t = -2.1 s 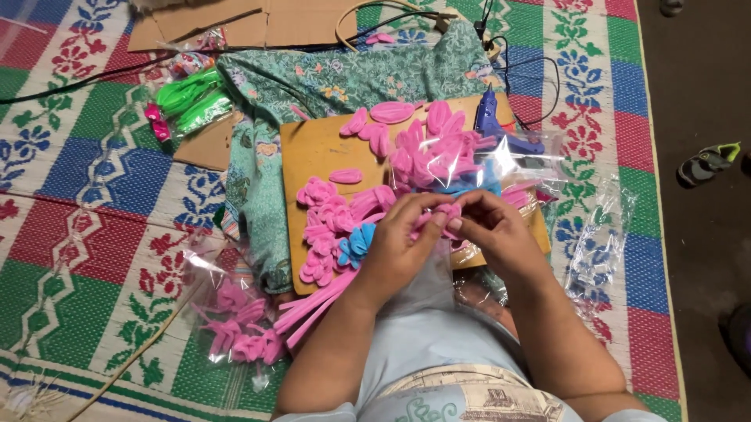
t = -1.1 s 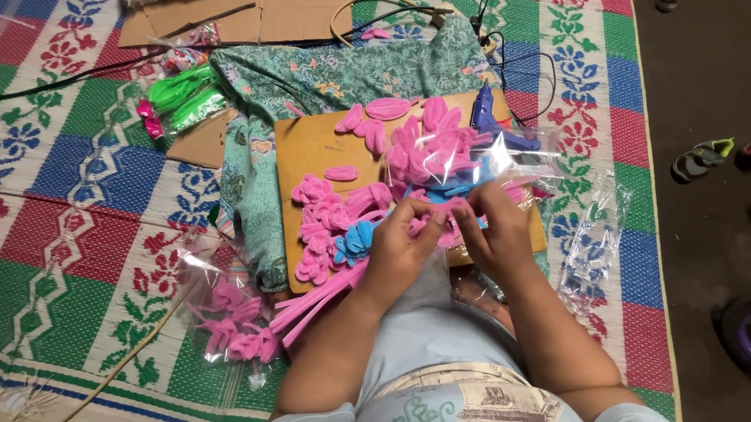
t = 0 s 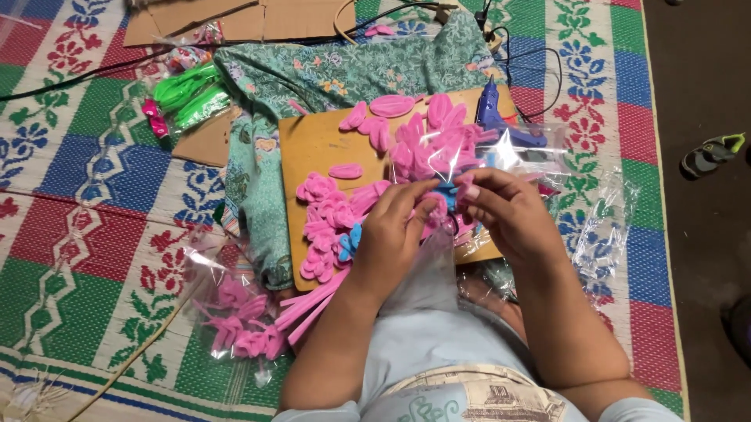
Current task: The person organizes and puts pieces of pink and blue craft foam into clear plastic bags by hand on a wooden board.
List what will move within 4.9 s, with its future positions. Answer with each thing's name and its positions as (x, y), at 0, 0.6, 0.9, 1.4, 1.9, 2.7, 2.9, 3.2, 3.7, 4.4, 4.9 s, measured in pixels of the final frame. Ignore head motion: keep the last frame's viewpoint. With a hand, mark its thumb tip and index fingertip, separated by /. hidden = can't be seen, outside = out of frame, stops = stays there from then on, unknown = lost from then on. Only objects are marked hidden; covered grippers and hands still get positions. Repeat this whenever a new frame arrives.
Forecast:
clear plastic bag of pink and blue petals: (464, 157) (464, 157) (464, 157) (464, 157) (464, 157) (464, 157) (464, 157) (464, 157) (464, 157) (477, 147) (436, 176)
small pink fuzzy petal piece: (449, 199) (448, 205) (449, 205) (455, 202) (451, 199) (443, 194) (443, 192) (446, 197) (511, 181) (561, 136) (562, 119)
left hand: (436, 200)/(438, 183) (441, 214)/(448, 186) (443, 213)/(443, 191) (437, 204)/(439, 179) (448, 205)/(453, 165) (433, 208)/(444, 184) (432, 205)/(442, 184) (424, 204)/(437, 183) (413, 193)/(421, 162) (411, 153)/(410, 128) (353, 148)/(347, 142)
right hand: (467, 191)/(461, 179) (450, 203)/(457, 189) (450, 203)/(457, 191) (454, 200)/(451, 190) (437, 211)/(437, 199) (452, 198)/(450, 183) (444, 199)/(436, 186) (449, 205)/(441, 193) (517, 182)/(512, 165) (572, 141)/(562, 126) (584, 122)/(565, 110)

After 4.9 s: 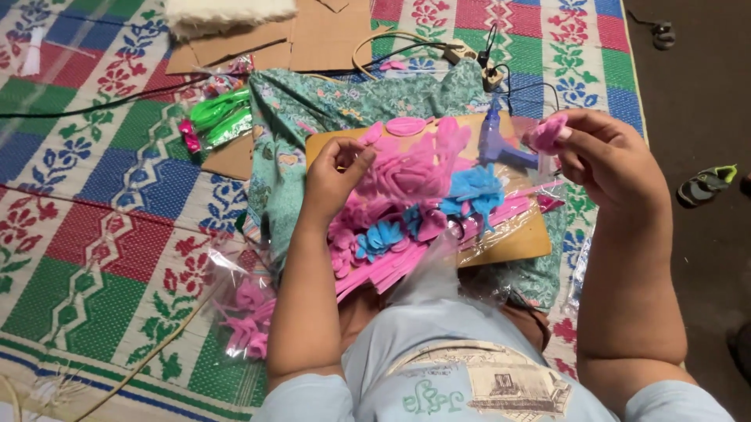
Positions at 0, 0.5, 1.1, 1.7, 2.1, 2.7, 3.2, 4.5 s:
clear plastic bag of pink and blue petals: (440, 173) (431, 181) (431, 183) (431, 186) (430, 187) (433, 193) (436, 191) (462, 165)
small pink fuzzy petal piece: (549, 132) (550, 139) (540, 137) (543, 159) (513, 177) (469, 185) hidden hidden
left hand: (369, 155)/(363, 151) (347, 142)/(362, 148) (344, 159)/(360, 147) (345, 161)/(345, 153) (346, 161)/(346, 154) (357, 166)/(356, 158) (355, 165)/(353, 158) (368, 193)/(367, 177)
right hand: (567, 135)/(552, 125) (568, 142)/(553, 131) (551, 137)/(529, 132) (554, 158)/(550, 145) (516, 175)/(520, 159) (473, 178)/(480, 169) (565, 165)/(474, 185) (523, 182)/(506, 187)

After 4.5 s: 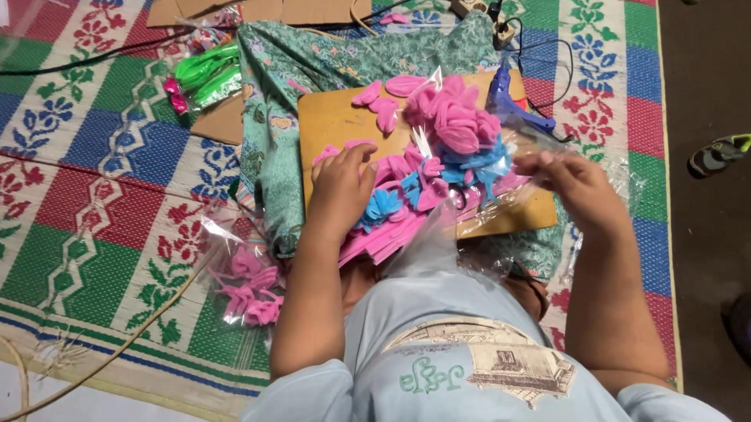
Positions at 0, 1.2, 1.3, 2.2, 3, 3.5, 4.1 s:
clear plastic bag of pink and blue petals: (475, 138) (477, 140) (477, 140) (477, 140) (477, 144) (476, 143) (459, 146)
left hand: (373, 169)/(371, 151) (369, 173)/(371, 158) (366, 169)/(369, 154) (386, 179)/(386, 153) (396, 185)/(391, 157) (397, 185)/(402, 157) (400, 137)/(428, 136)
right hand: (544, 159)/(524, 163) (450, 202)/(449, 192) (453, 203)/(450, 192) (507, 190)/(502, 178) (560, 174)/(554, 220) (533, 159)/(533, 165) (516, 197)/(517, 197)

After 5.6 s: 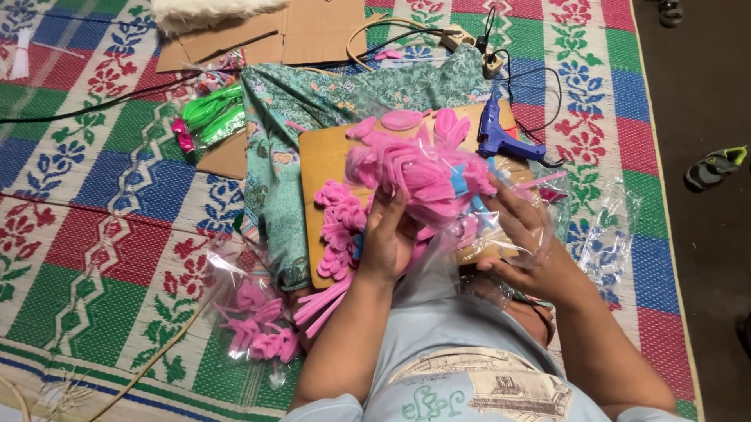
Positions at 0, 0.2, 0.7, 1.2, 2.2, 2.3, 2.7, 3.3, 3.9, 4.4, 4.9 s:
clear plastic bag of pink and blue petals: (444, 188) (444, 185) (445, 188) (448, 188) (445, 186) (446, 186) (447, 186) (446, 186) (450, 170) (455, 169) (463, 170)
left hand: (400, 188)/(394, 185) (407, 199)/(395, 178) (421, 225)/(408, 186) (426, 218)/(411, 186) (422, 212)/(409, 183) (422, 211)/(410, 182) (421, 211)/(410, 180) (419, 214)/(410, 179) (420, 160)/(413, 154) (380, 191)/(373, 167) (386, 201)/(383, 173)
right hand: (476, 262)/(490, 207) (479, 265)/(484, 202) (477, 265)/(486, 204) (475, 271)/(490, 209) (479, 265)/(489, 201) (477, 263)/(489, 202) (474, 264)/(487, 201) (475, 264)/(486, 203) (493, 200)/(482, 169) (476, 217)/(468, 184) (535, 205)/(541, 207)

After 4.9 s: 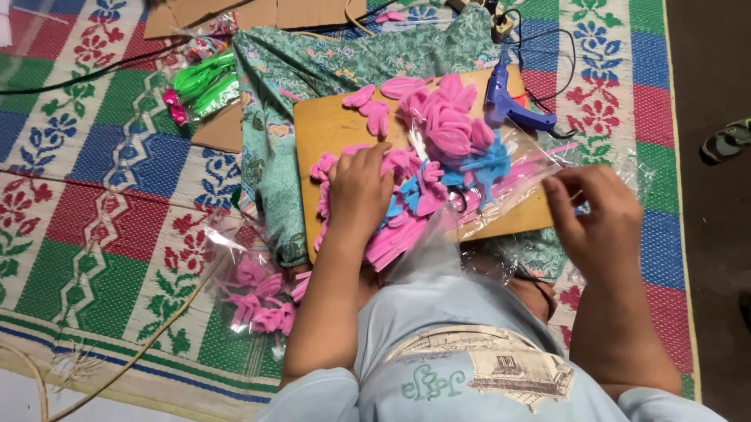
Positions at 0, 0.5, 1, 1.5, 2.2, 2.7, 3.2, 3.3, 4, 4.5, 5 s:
bunch of pink fuzzy petals: (400, 164) (403, 166) (394, 158) (419, 172) (413, 178) (419, 173) (431, 182) (434, 183) (432, 184) stops
left hand: (388, 175)/(385, 145) (393, 180)/(399, 158) (376, 167)/(380, 146) (398, 176)/(395, 162) (392, 178)/(389, 168) (391, 178)/(391, 166) (421, 193)/(414, 180) (423, 192)/(413, 172) (423, 193)/(424, 166) (427, 198)/(420, 165) (425, 198)/(415, 166)
right hand: (548, 179)/(554, 181) (492, 206)/(493, 196) (494, 201)/(493, 192) (437, 187)/(448, 168) (497, 186)/(494, 173) (542, 181)/(566, 165) (444, 185)/(454, 171) (450, 188)/(458, 172) (453, 196)/(458, 189) (453, 198)/(459, 195) (454, 204)/(457, 195)

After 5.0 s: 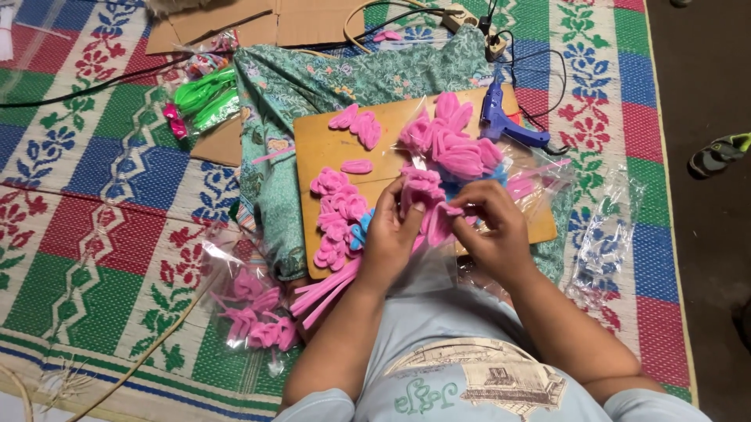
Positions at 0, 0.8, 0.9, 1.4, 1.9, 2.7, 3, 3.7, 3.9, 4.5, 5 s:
bunch of pink fuzzy petals: (428, 199) (430, 199) (433, 199) (433, 202) (427, 202) (435, 207) (451, 211) (462, 212) (441, 222) (527, 249) (554, 198)
left hand: (424, 208)/(414, 177) (424, 206)/(416, 180) (428, 207)/(420, 181) (414, 205)/(420, 184) (422, 207)/(419, 179) (429, 211)/(426, 183) (402, 192)/(400, 175) (462, 241)/(459, 228) (432, 237)/(433, 217) (444, 192)/(447, 144) (449, 171)/(453, 139)
right hand: (452, 214)/(454, 205) (453, 212)/(452, 203) (451, 211)/(450, 204) (452, 214)/(449, 209) (449, 211)/(455, 205) (447, 214)/(453, 193) (454, 215)/(455, 193) (462, 212)/(460, 191) (440, 239)/(433, 201) (549, 274)/(533, 238) (559, 210)/(572, 190)

